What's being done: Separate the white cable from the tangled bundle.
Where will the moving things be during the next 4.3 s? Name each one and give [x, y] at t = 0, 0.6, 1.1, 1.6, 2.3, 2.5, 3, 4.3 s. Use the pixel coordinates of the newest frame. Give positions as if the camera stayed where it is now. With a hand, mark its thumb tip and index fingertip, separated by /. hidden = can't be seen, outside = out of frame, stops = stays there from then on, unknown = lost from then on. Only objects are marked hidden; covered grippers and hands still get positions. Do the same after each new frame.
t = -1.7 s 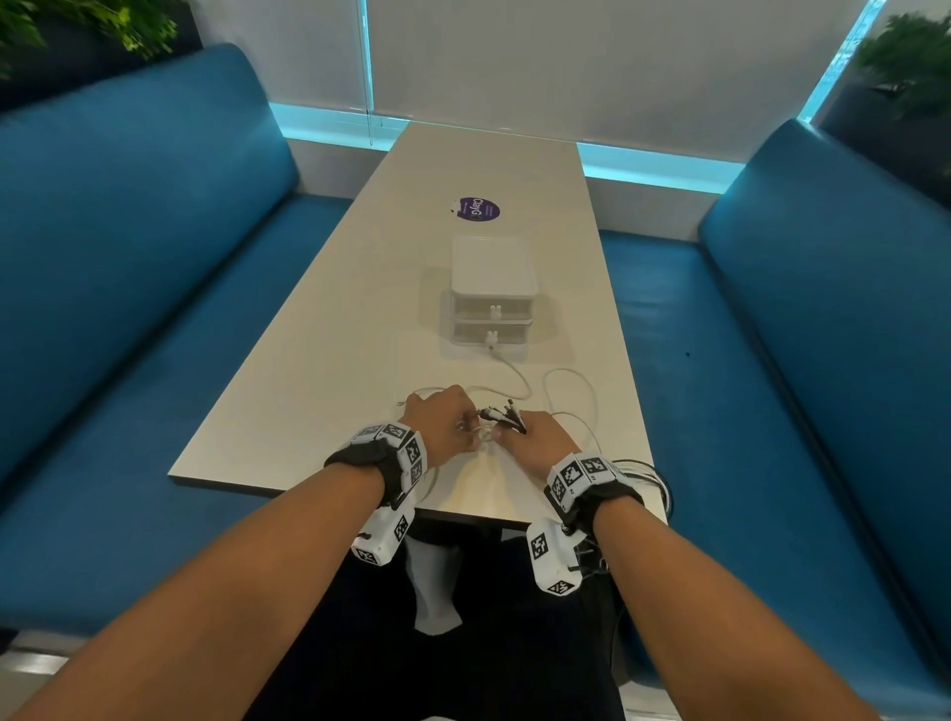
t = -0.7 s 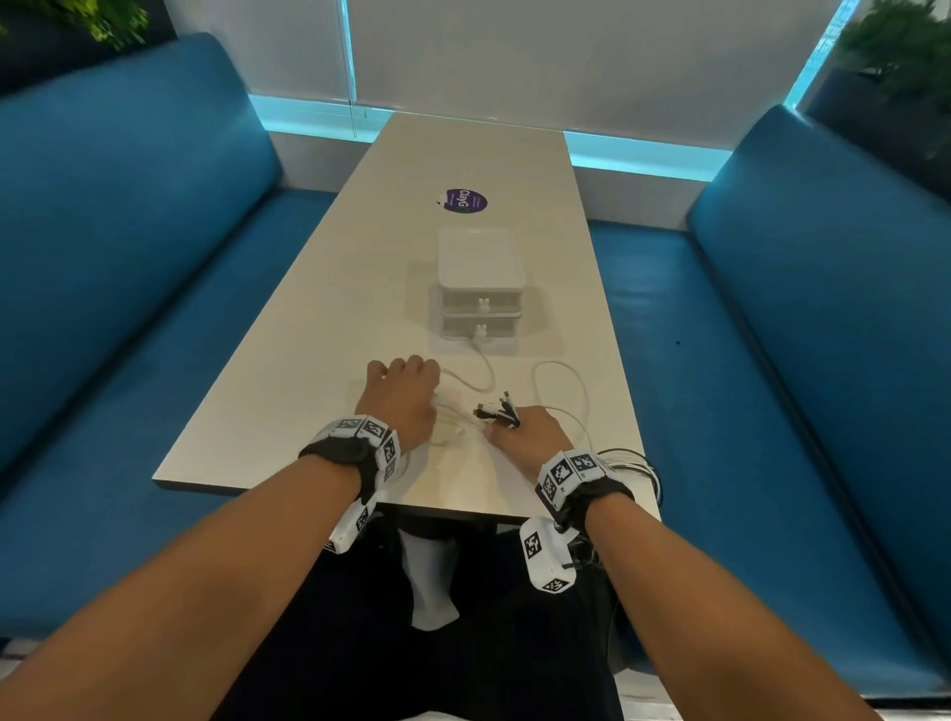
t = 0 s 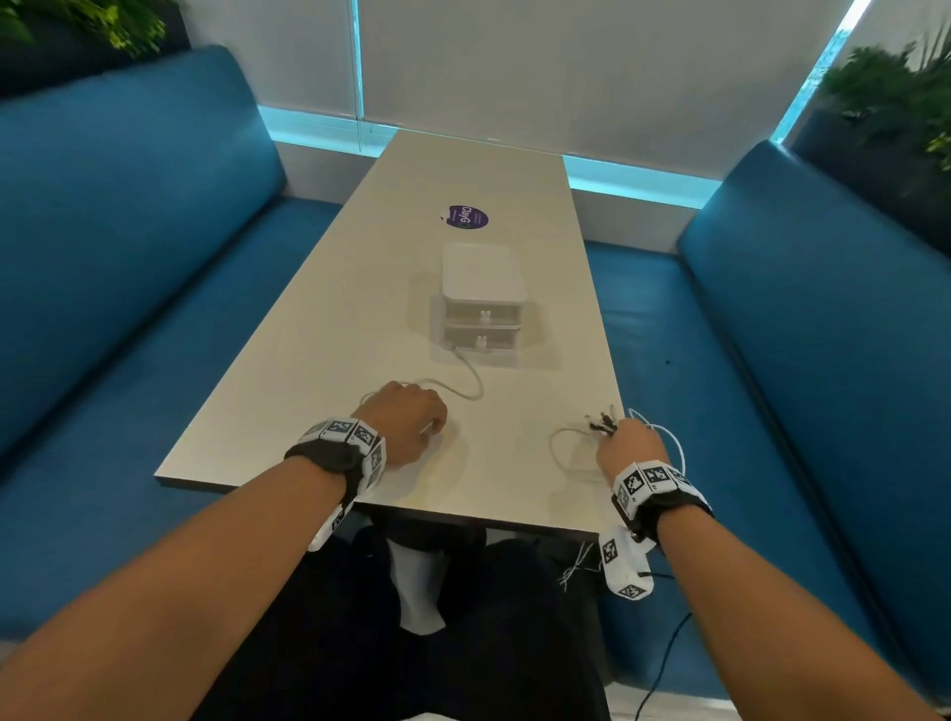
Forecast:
bundle of black and white cables: [606, 427] [577, 418] [549, 398] [526, 387] [541, 382] [524, 382] [542, 397] [514, 404]
white cable: [438, 387] [399, 395] [396, 411] [400, 411] [386, 407] [405, 406] [388, 397] [410, 398]
left hand: [425, 435]/[435, 432] [481, 417]/[479, 386] [466, 426]/[470, 426] [476, 424]/[492, 416] [467, 428]/[473, 434] [488, 438]/[494, 437] [463, 426]/[457, 428] [483, 426]/[492, 432]
right hand: [615, 443]/[613, 449] [585, 431]/[587, 439] [548, 416]/[533, 429] [508, 390]/[506, 413] [535, 389]/[526, 408] [516, 390]/[517, 409] [547, 406]/[551, 419] [515, 411]/[511, 422]

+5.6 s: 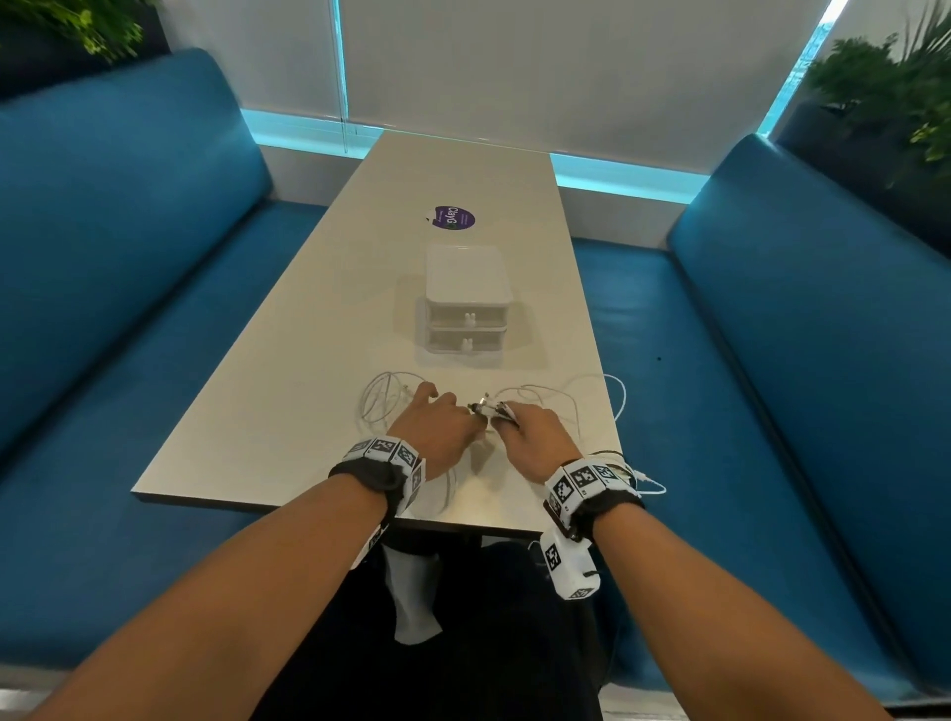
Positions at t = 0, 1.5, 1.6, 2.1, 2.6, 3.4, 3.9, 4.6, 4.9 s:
bundle of black and white cables: [496, 412] [529, 399] [545, 404] [505, 396] [499, 403] [578, 393] [527, 399] [500, 391] [492, 395]
white cable: [388, 401] [336, 409] [317, 413] [319, 422] [324, 423] [306, 415] [322, 413] [378, 395] [381, 395]
left hand: [466, 427]/[470, 435] [431, 398]/[425, 408] [424, 398]/[420, 408] [482, 396]/[480, 403] [471, 409]/[467, 423] [403, 389]/[399, 381] [398, 413]/[411, 419] [440, 418]/[448, 408] [438, 427]/[436, 429]
right hand: [498, 419]/[494, 431] [530, 409]/[532, 421] [547, 411]/[548, 423] [500, 404]/[497, 419] [500, 410]/[500, 425] [581, 401]/[585, 415] [529, 414]/[527, 424] [500, 402]/[486, 418] [491, 405]/[476, 422]

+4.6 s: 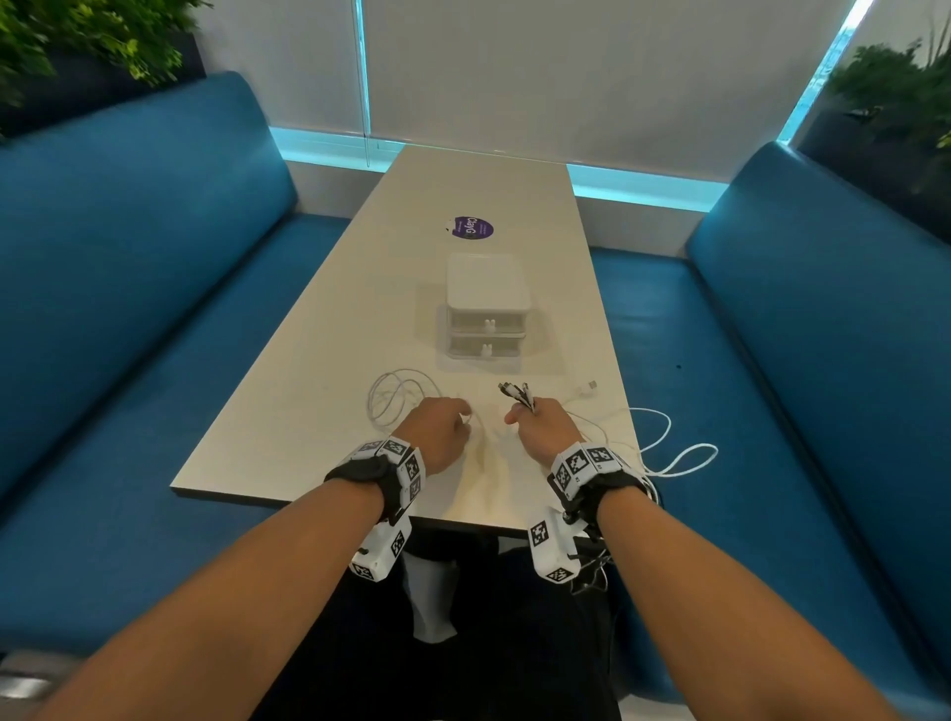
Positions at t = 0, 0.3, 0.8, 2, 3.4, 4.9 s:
bundle of black and white cables: [520, 395] [512, 399] [514, 398] [510, 376] [504, 399] [526, 415]
white cable: [401, 398] [405, 398] [409, 400] [428, 405] [431, 397] [488, 417]
left hand: [461, 421]/[468, 411] [459, 429]/[457, 432] [469, 428]/[481, 430] [471, 440]/[478, 450] [467, 424]/[474, 435] [457, 413]/[453, 423]
right hand: [519, 406]/[505, 421] [511, 409]/[496, 426] [495, 402]/[497, 423] [505, 389]/[504, 404] [496, 409]/[494, 424] [523, 425]/[521, 431]

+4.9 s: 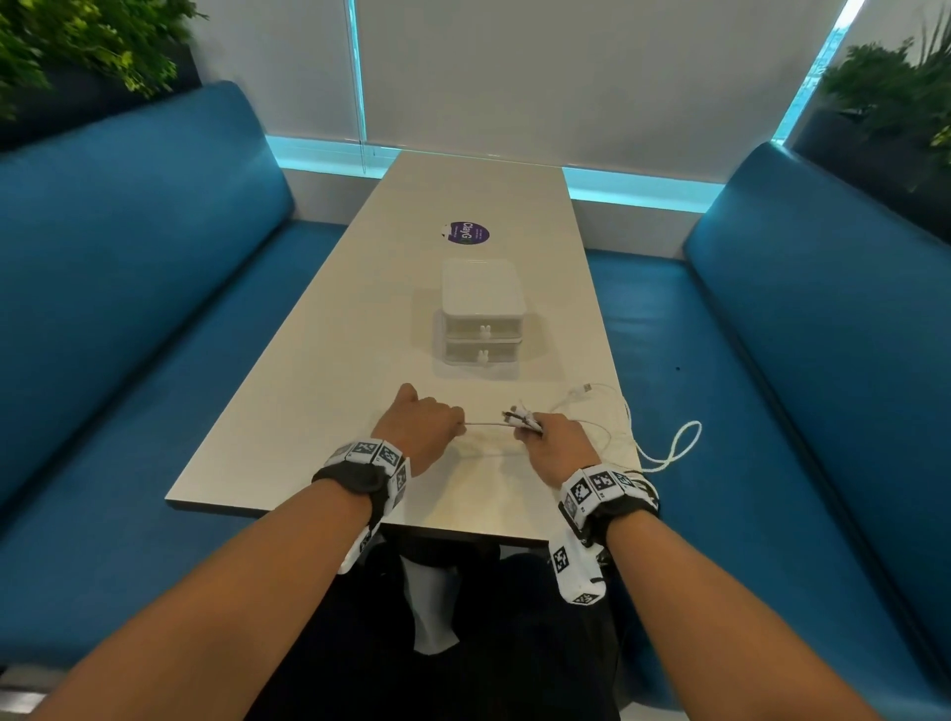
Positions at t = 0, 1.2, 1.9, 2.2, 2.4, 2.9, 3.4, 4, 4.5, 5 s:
bundle of black and white cables: [523, 421] [496, 404] [558, 411] [562, 410] [560, 406] [543, 409] [522, 379] [480, 399] [473, 411] [476, 411]
white cable: [484, 424] [484, 442] [486, 418] [491, 421] [495, 423] [474, 441] [478, 466] [444, 470] stops
left hand: [454, 420]/[450, 431] [468, 413]/[462, 415] [411, 410]/[419, 420] [421, 413]/[428, 421] [433, 406]/[433, 419] [406, 425]/[421, 412] [470, 405]/[469, 387] [483, 361]/[463, 383] [466, 385]/[458, 405] [482, 380]/[456, 415]
right hand: [520, 431]/[518, 437] [499, 413]/[493, 423] [560, 423]/[563, 429] [565, 422]/[570, 430] [564, 417]/[569, 428] [543, 415]/[543, 424] [524, 390]/[517, 400] [454, 418]/[453, 403] [433, 450]/[443, 403] [452, 442]/[451, 407]

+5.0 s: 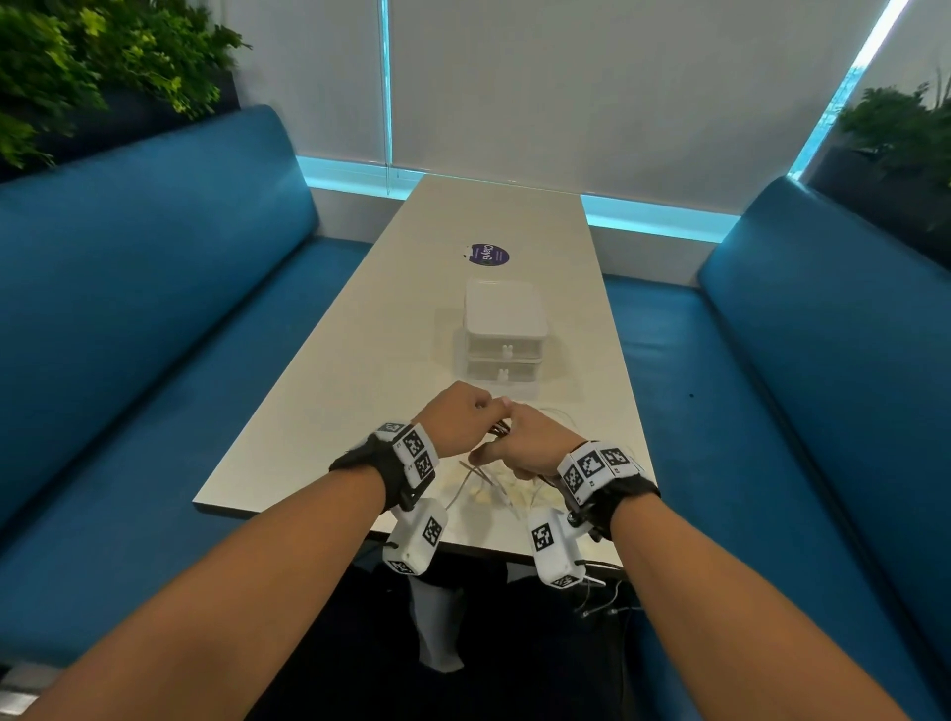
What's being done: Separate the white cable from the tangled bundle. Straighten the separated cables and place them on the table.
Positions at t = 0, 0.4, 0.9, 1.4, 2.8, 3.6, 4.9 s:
bundle of black and white cables: [499, 428] [488, 410] [466, 387] [466, 366] [435, 399] [409, 424] [451, 459]
white cable: [464, 483] [449, 481] [440, 467] [469, 464] [392, 460] hidden hidden
left hand: [506, 398]/[479, 431] [477, 387]/[456, 399] [451, 343]/[450, 381] [486, 367]/[475, 405] [293, 267]/[302, 299] [352, 294]/[359, 322] [373, 350]/[354, 369]
right hand: [475, 458]/[474, 424] [463, 420]/[476, 432] [478, 398]/[485, 422] [480, 395]/[474, 414] [572, 462]/[576, 468] [421, 445]/[443, 365] [577, 433]/[578, 438]

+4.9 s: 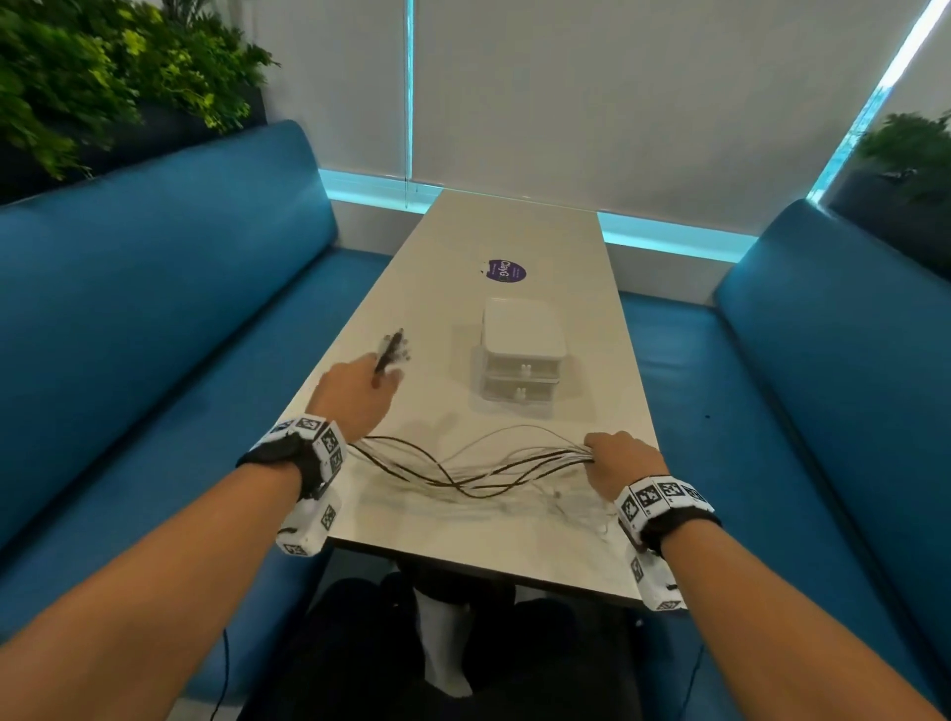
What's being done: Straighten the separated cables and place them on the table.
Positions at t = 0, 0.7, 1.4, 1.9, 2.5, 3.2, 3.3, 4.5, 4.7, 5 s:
bundle of black and white cables: [468, 479] [503, 473] [435, 444] [460, 446] [472, 439] [450, 449] [456, 456] stops
left hand: [395, 368]/[375, 386] [413, 468]/[393, 461] [317, 429]/[310, 443] [321, 421]/[316, 442] [321, 422]/[315, 445] [319, 436]/[317, 451] [320, 436]/[318, 450] [316, 436]/[319, 452] [317, 435]/[319, 451] [321, 430]/[317, 449]
right hand: [596, 457]/[596, 461] [616, 466]/[614, 471] [515, 470]/[546, 460] [612, 482]/[594, 473] [597, 486]/[625, 461] [559, 468]/[567, 471] [560, 485]/[574, 480] [590, 470]/[612, 464] [602, 463]/[623, 483] [600, 466]/[623, 463]

